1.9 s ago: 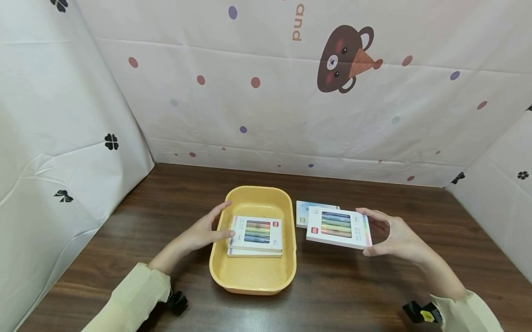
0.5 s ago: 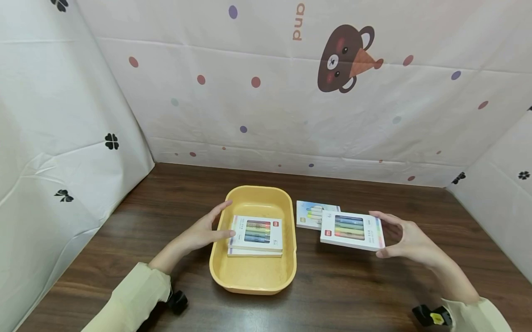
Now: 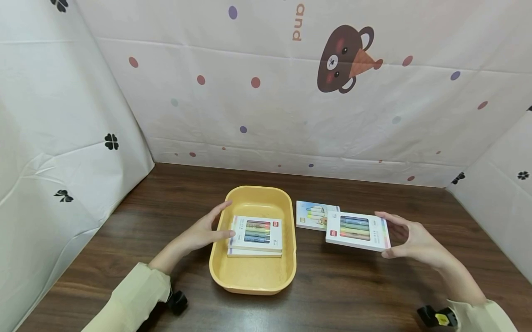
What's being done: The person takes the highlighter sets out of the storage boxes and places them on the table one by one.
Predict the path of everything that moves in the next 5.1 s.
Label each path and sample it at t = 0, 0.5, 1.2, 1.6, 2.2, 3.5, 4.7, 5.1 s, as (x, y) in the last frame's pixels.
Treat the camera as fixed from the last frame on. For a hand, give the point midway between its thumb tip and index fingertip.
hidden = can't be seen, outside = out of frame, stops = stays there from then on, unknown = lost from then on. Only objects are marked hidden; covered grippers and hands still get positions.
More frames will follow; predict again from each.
white highlighter set box: (357, 231) (359, 233) (356, 238) (354, 241) (354, 244) stops
right hand: (384, 234) (385, 237) (382, 241) (380, 243) (379, 245) (377, 250) stops

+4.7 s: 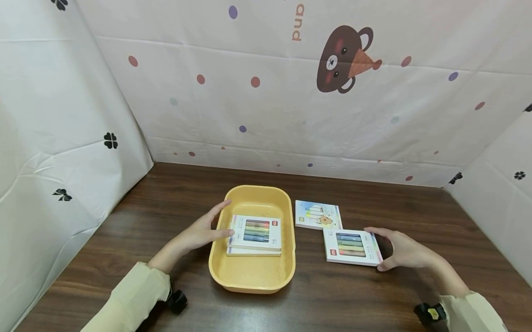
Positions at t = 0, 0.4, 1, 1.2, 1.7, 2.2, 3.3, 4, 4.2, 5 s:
right hand: (374, 251) (374, 252) (374, 251) (374, 251) (374, 252) (374, 251) (368, 232) (352, 224) (346, 221) (321, 221)

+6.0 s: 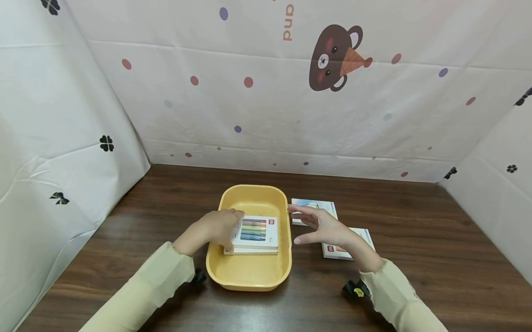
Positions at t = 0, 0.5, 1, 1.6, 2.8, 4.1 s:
white highlighter set box: (253, 231) (254, 232) (254, 231) (254, 226) (248, 221) (237, 209)
left hand: (240, 237) (241, 234) (241, 232) (241, 225) (233, 221) (221, 214)

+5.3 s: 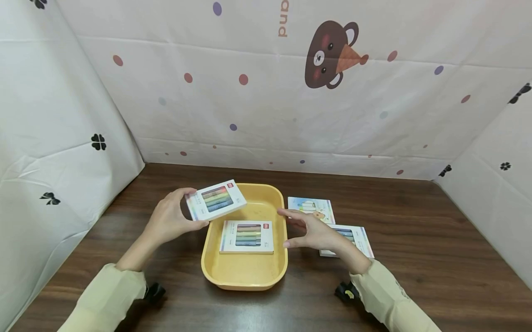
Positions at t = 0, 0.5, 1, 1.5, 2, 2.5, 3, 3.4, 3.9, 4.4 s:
white highlighter set box: (215, 200) (207, 199) (199, 197) (191, 199) (183, 200) (181, 204) (180, 208) (181, 212) (181, 214) (180, 217)
left hand: (199, 209) (191, 208) (185, 207) (177, 208) (169, 210) (167, 211) (168, 215) (168, 218) (170, 220) (168, 225)

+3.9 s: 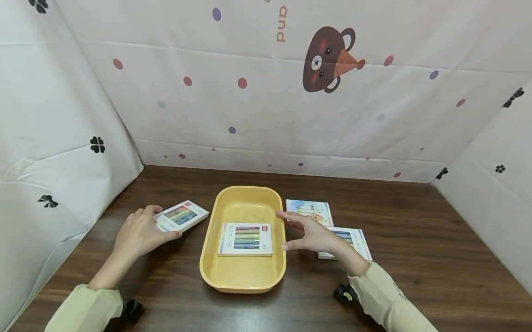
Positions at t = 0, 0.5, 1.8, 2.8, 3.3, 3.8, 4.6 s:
white highlighter set box: (180, 217) (179, 220) (177, 225) stops
left hand: (168, 222) (167, 227) (164, 234) (167, 234) (171, 237) (174, 238) (193, 215)

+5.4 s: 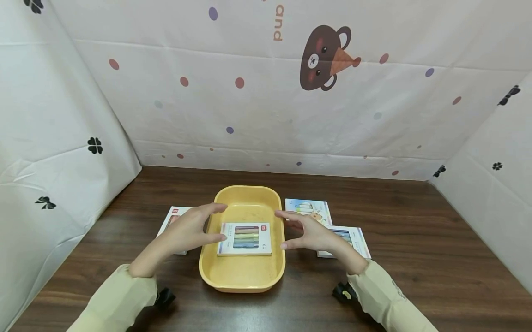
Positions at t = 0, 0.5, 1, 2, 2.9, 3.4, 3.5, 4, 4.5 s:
left hand: (226, 224) (235, 227) (240, 233) (244, 239) (245, 241) (242, 246) (242, 246) (244, 240) (242, 233)

